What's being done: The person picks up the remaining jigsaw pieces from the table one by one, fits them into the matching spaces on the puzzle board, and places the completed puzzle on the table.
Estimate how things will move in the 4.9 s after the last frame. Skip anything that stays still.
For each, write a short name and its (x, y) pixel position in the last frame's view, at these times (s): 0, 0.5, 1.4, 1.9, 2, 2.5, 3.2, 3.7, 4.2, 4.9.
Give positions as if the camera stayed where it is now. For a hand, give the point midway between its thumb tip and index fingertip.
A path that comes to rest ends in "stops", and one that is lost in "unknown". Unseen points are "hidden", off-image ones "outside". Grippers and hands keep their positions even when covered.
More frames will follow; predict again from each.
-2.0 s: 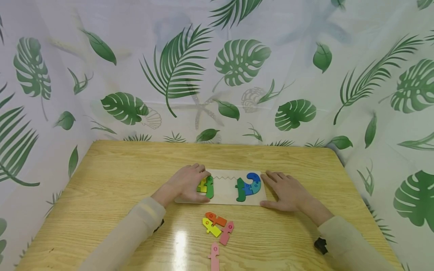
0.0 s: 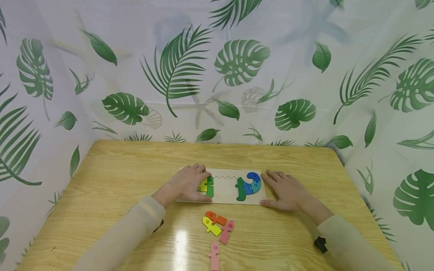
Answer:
yellow puzzle piece: (212, 227) (212, 227) (212, 227) (212, 227) (212, 227) (212, 227) (212, 227) (210, 227) (205, 228) (199, 231)
left hand: (219, 183) (220, 186) (219, 204) (216, 212) (216, 215) (216, 218) (217, 218) (215, 218) (212, 219) (206, 220)

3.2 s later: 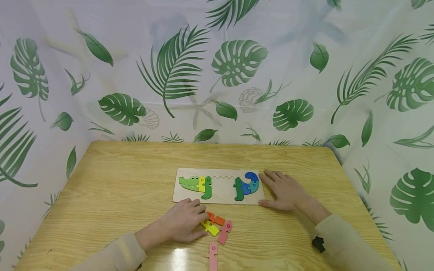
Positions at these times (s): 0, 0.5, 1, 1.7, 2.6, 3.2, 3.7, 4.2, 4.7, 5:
yellow puzzle piece: (210, 227) (208, 228) (204, 229) (197, 231) (199, 227) (199, 227) (199, 227) stops
left hand: (215, 219) (214, 219) (210, 220) (205, 220) (208, 220) (207, 220) (208, 220) (208, 220) (208, 218) (209, 217)

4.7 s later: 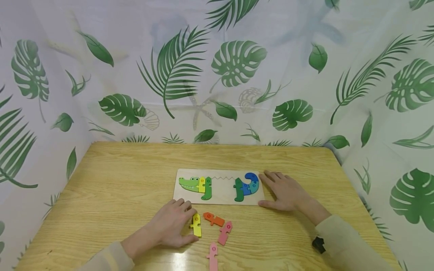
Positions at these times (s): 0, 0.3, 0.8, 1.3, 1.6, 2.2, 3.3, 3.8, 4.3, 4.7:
yellow puzzle piece: (197, 225) (198, 224) (201, 219) (203, 212) (206, 208) (209, 204) (210, 194) (210, 190) (211, 187) (212, 185)
left hand: (206, 218) (207, 217) (209, 212) (212, 205) (214, 202) (217, 198) (218, 189) (218, 186) (219, 183) (220, 182)

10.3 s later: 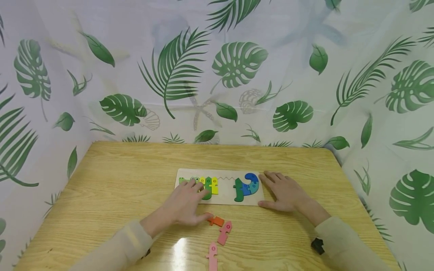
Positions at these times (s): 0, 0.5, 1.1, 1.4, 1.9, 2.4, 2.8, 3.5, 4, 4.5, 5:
orange puzzle piece: (215, 221) (215, 221) (215, 220) (215, 220) (215, 220) (213, 219) (212, 220) (209, 222) (205, 223) stops
left hand: (219, 198) (219, 209) (217, 212) (217, 212) (218, 212) (217, 212) (216, 212) (213, 212) (213, 212) (214, 208) (213, 215)

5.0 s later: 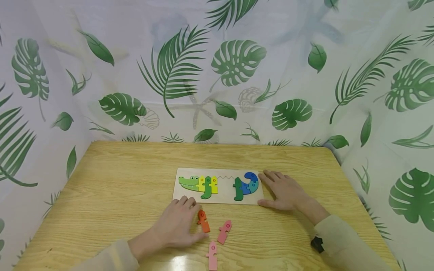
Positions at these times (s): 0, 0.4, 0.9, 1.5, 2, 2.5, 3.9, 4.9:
orange puzzle piece: (203, 221) (203, 221) (204, 221) (204, 221) (205, 219) (207, 218) (211, 200) (215, 192)
left hand: (212, 214) (212, 215) (211, 217) (211, 216) (212, 213) (214, 212) (219, 195) (223, 187)

